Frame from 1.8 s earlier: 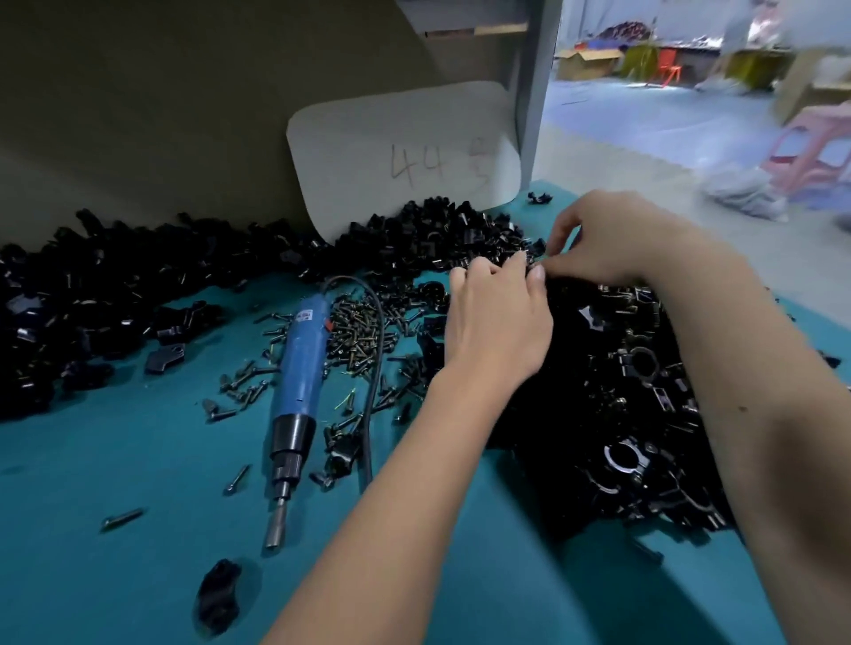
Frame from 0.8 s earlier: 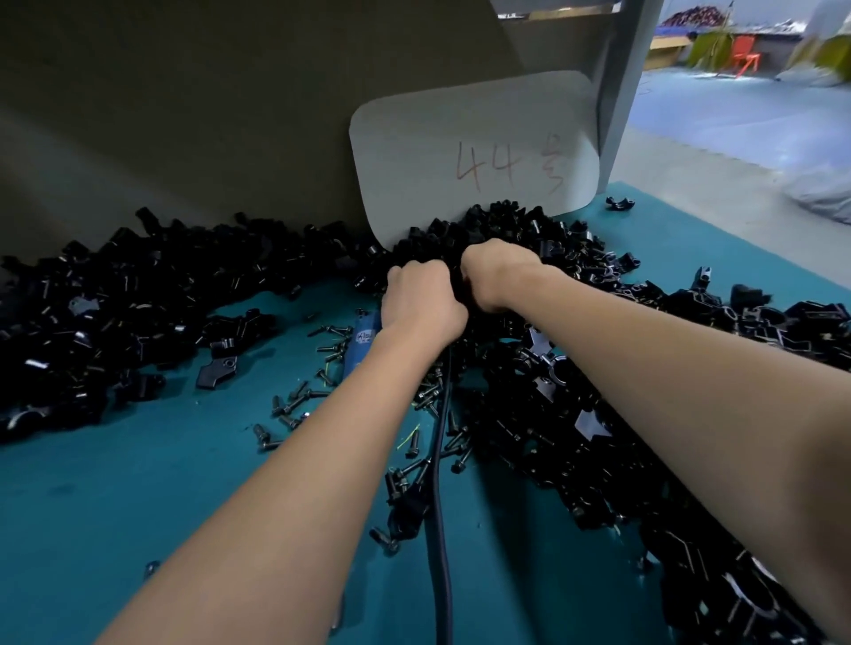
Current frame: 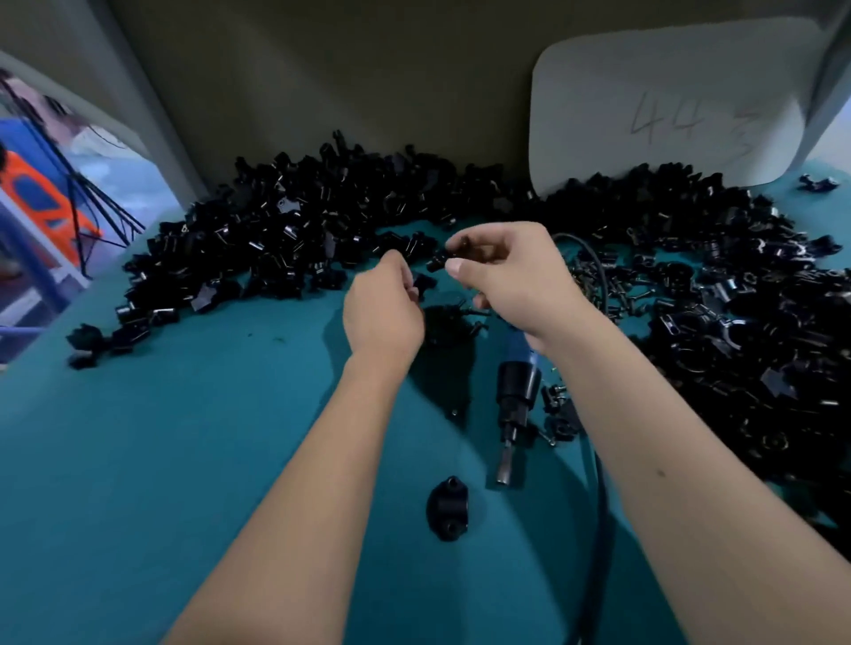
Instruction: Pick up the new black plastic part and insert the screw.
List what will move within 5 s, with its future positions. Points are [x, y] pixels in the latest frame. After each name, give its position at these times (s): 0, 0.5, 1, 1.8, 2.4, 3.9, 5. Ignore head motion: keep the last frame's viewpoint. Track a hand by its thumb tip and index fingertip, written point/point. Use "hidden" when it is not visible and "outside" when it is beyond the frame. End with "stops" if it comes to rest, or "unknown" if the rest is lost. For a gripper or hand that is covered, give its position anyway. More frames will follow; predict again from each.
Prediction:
black plastic clamp base: [420, 283] [420, 306] [447, 298] [437, 294] [445, 294] [500, 294] [466, 291]
black plastic clamp cap: [455, 253] [477, 276] [475, 281] [453, 293] [460, 293] [516, 285] [481, 288]
left hand: [399, 290]/[404, 280] [431, 321]/[407, 307] [464, 314]/[438, 280] [445, 279]/[455, 279] [449, 286]/[455, 281] [512, 300]/[508, 279] [489, 303]/[480, 294]
right hand: [447, 261]/[448, 253] [487, 277]/[469, 249] [481, 266]/[477, 264] [457, 277]/[457, 285] [475, 290]/[470, 282] [536, 270]/[524, 258] [574, 304]/[566, 299]

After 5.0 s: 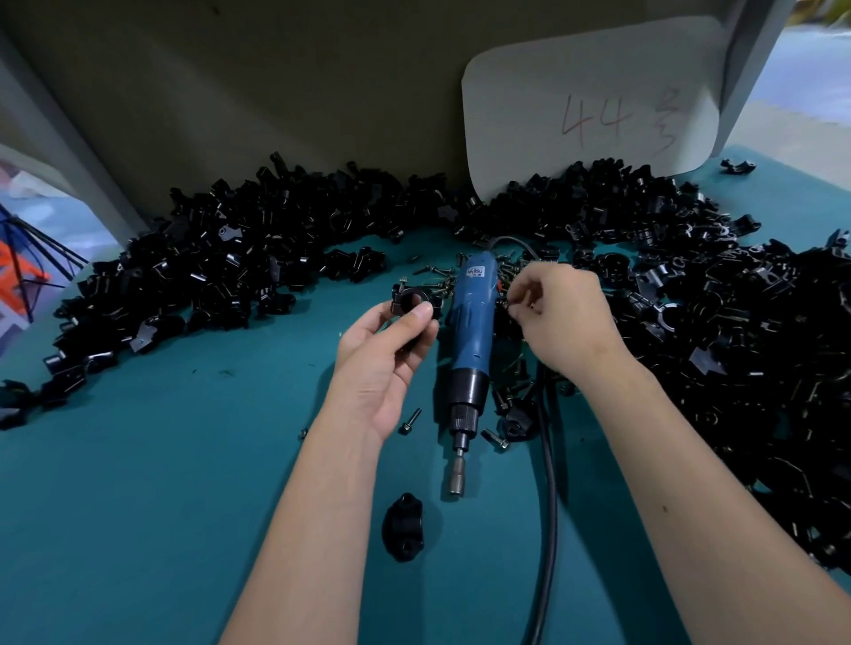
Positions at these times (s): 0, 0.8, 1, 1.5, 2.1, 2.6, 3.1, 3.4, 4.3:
black plastic clamp base: [406, 303] [410, 309] [411, 309] [410, 312] [414, 319] [415, 316] [415, 315] [426, 305] [431, 311]
black plastic clamp cap: [420, 299] [431, 303] [432, 302] [431, 306] [435, 311] [438, 308] [436, 311] [437, 294] [443, 304]
small metal screw: [507, 305] [469, 296] [458, 293] [426, 286] [423, 286] [422, 282] [422, 287] hidden hidden
left hand: [429, 313]/[422, 304] [428, 314]/[428, 300] [431, 314]/[431, 302] [430, 316]/[432, 302] [429, 319]/[437, 314] [432, 317]/[435, 312] [431, 321]/[433, 305] [451, 322]/[434, 296] [442, 320]/[438, 296]
right hand: [519, 304]/[510, 300] [436, 281]/[433, 288] [437, 278]/[442, 281] [444, 287]/[434, 286] [437, 283]/[438, 294] [452, 275]/[434, 282] [432, 285]/[438, 293] [440, 268]/[465, 295] [446, 290]/[444, 294]

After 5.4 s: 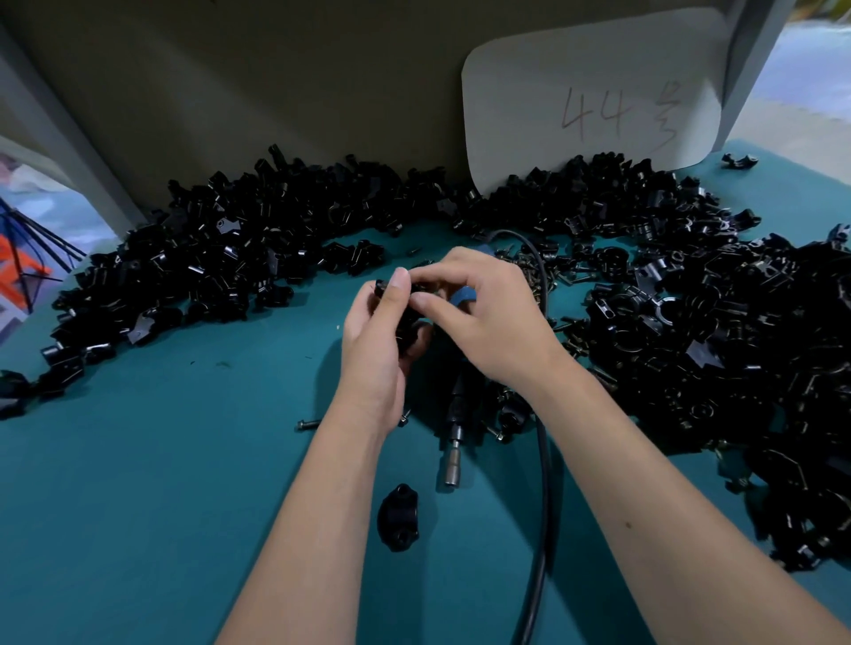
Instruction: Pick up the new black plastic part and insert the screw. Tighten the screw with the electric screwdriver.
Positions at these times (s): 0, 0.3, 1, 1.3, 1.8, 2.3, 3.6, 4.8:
blue electric screwdriver: [460, 372] [460, 372] [511, 268] [564, 254] [592, 254] [592, 244] [595, 247] [625, 232]
black plastic clamp base: [402, 317] [401, 316] [388, 335] [393, 361] [403, 376] [407, 379] [409, 376] [412, 344]
black plastic clamp cap: [415, 309] [410, 312] [400, 332] [405, 359] [413, 374] [418, 378] [420, 373] [426, 345]
left hand: [403, 269]/[414, 285] [394, 288]/[406, 312] [393, 308]/[382, 336] [412, 340]/[394, 352] [422, 355]/[403, 363] [429, 362]/[406, 375] [429, 357]/[411, 363] [429, 337]/[442, 324]
right hand: [417, 297]/[407, 279] [425, 268]/[426, 262] [520, 214]/[510, 235] [575, 180]/[568, 202] [586, 194]/[593, 216] [578, 195]/[584, 213] [597, 178]/[589, 210] [673, 138]/[645, 179]

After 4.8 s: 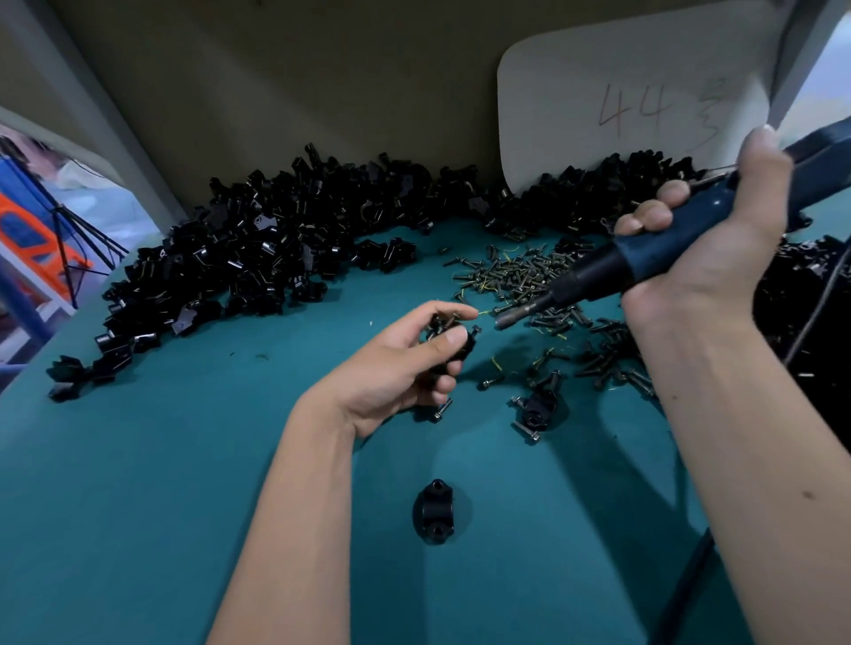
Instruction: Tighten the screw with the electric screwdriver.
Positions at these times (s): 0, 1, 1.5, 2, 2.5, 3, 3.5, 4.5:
blue electric screwdriver: [678, 231] [675, 238] [683, 242] hidden hidden hidden [667, 253] [657, 248]
black plastic clamp base: [449, 340] [475, 361] [478, 339] [475, 331] [475, 334] [476, 336] [476, 339] [448, 344]
black plastic clamp cap: [463, 342] [490, 356] [489, 337] [486, 329] [486, 332] [487, 335] [488, 338] [461, 338]
left hand: [467, 334]/[478, 322] [479, 351]/[471, 344] [473, 335]/[478, 321] [478, 338]/[469, 320] unknown
right hand: [731, 134]/[697, 177] [706, 147]/[677, 190] [722, 168]/[694, 188] unknown

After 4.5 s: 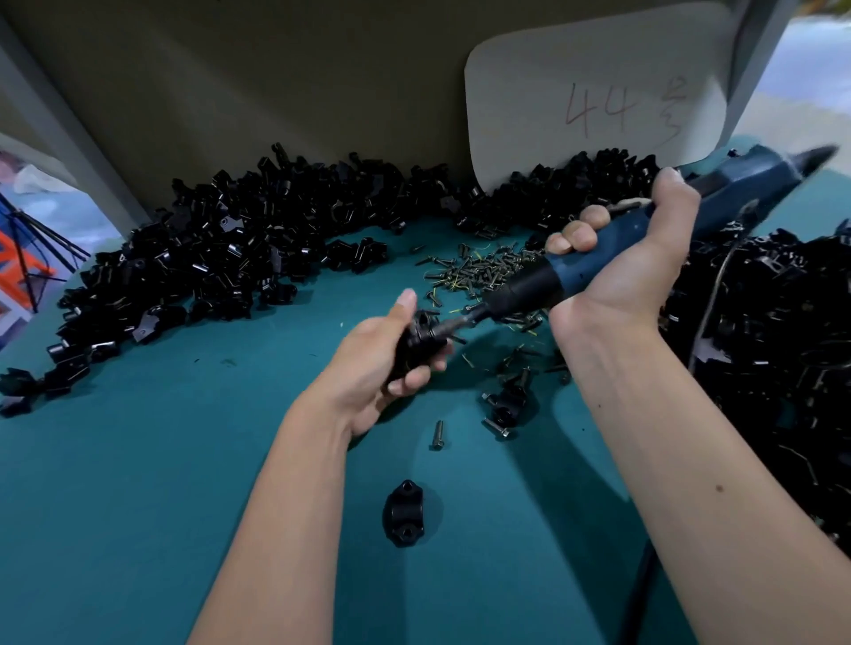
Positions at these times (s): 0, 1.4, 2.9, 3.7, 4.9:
blue electric screwdriver: [617, 243] [591, 237] [582, 249] [572, 254] [555, 246]
black plastic clamp base: [418, 344] [422, 329] [388, 349] [400, 368] [399, 366]
black plastic clamp cap: [429, 338] [427, 327] [398, 346] [409, 365] [408, 362]
left hand: [413, 292]/[442, 342] [441, 326]/[417, 334] [395, 327]/[399, 327] [415, 344]/[407, 345] [406, 343]/[402, 345]
right hand: [637, 171]/[620, 202] [615, 177]/[630, 186] [595, 160]/[583, 209] [574, 189]/[586, 216] [634, 186]/[570, 194]

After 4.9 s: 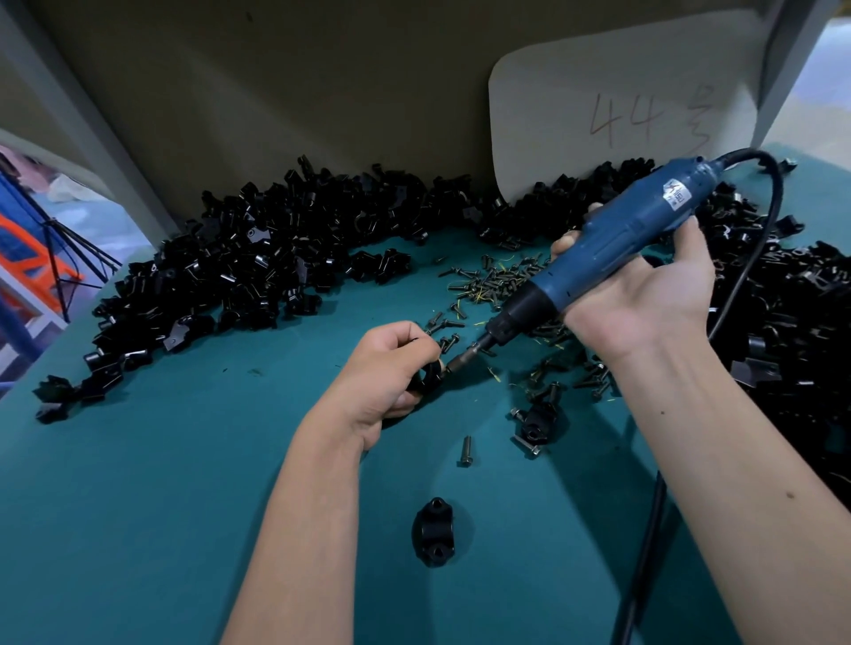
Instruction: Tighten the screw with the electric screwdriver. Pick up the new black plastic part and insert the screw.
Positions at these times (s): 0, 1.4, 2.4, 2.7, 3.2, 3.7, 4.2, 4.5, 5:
blue electric screwdriver: [589, 262] [580, 269] [580, 287] [590, 277] [485, 333] [493, 363] stops
black plastic clamp base: [425, 379] [415, 381] [424, 386] [403, 371] [397, 354] [408, 343] [416, 335] [418, 336] [418, 344]
black plastic clamp cap: [435, 375] [424, 377] [434, 382] [414, 367] [411, 350] [425, 331] [438, 327] [439, 327] [441, 338]
left hand: [433, 355]/[429, 359] [427, 357]/[423, 357] [427, 361]/[440, 366] [413, 351]/[424, 359] [405, 326]/[409, 346] [436, 341]/[428, 327] [449, 342]/[440, 318] [439, 342]/[447, 316] [444, 334]/[448, 310]
right hand: [669, 200]/[602, 208] [672, 197]/[589, 214] [586, 233]/[604, 245] [632, 179]/[620, 225] [497, 286]/[520, 312] [531, 283]/[539, 287] [458, 313]/[440, 311] [450, 314]/[461, 325] [441, 310]/[468, 330]

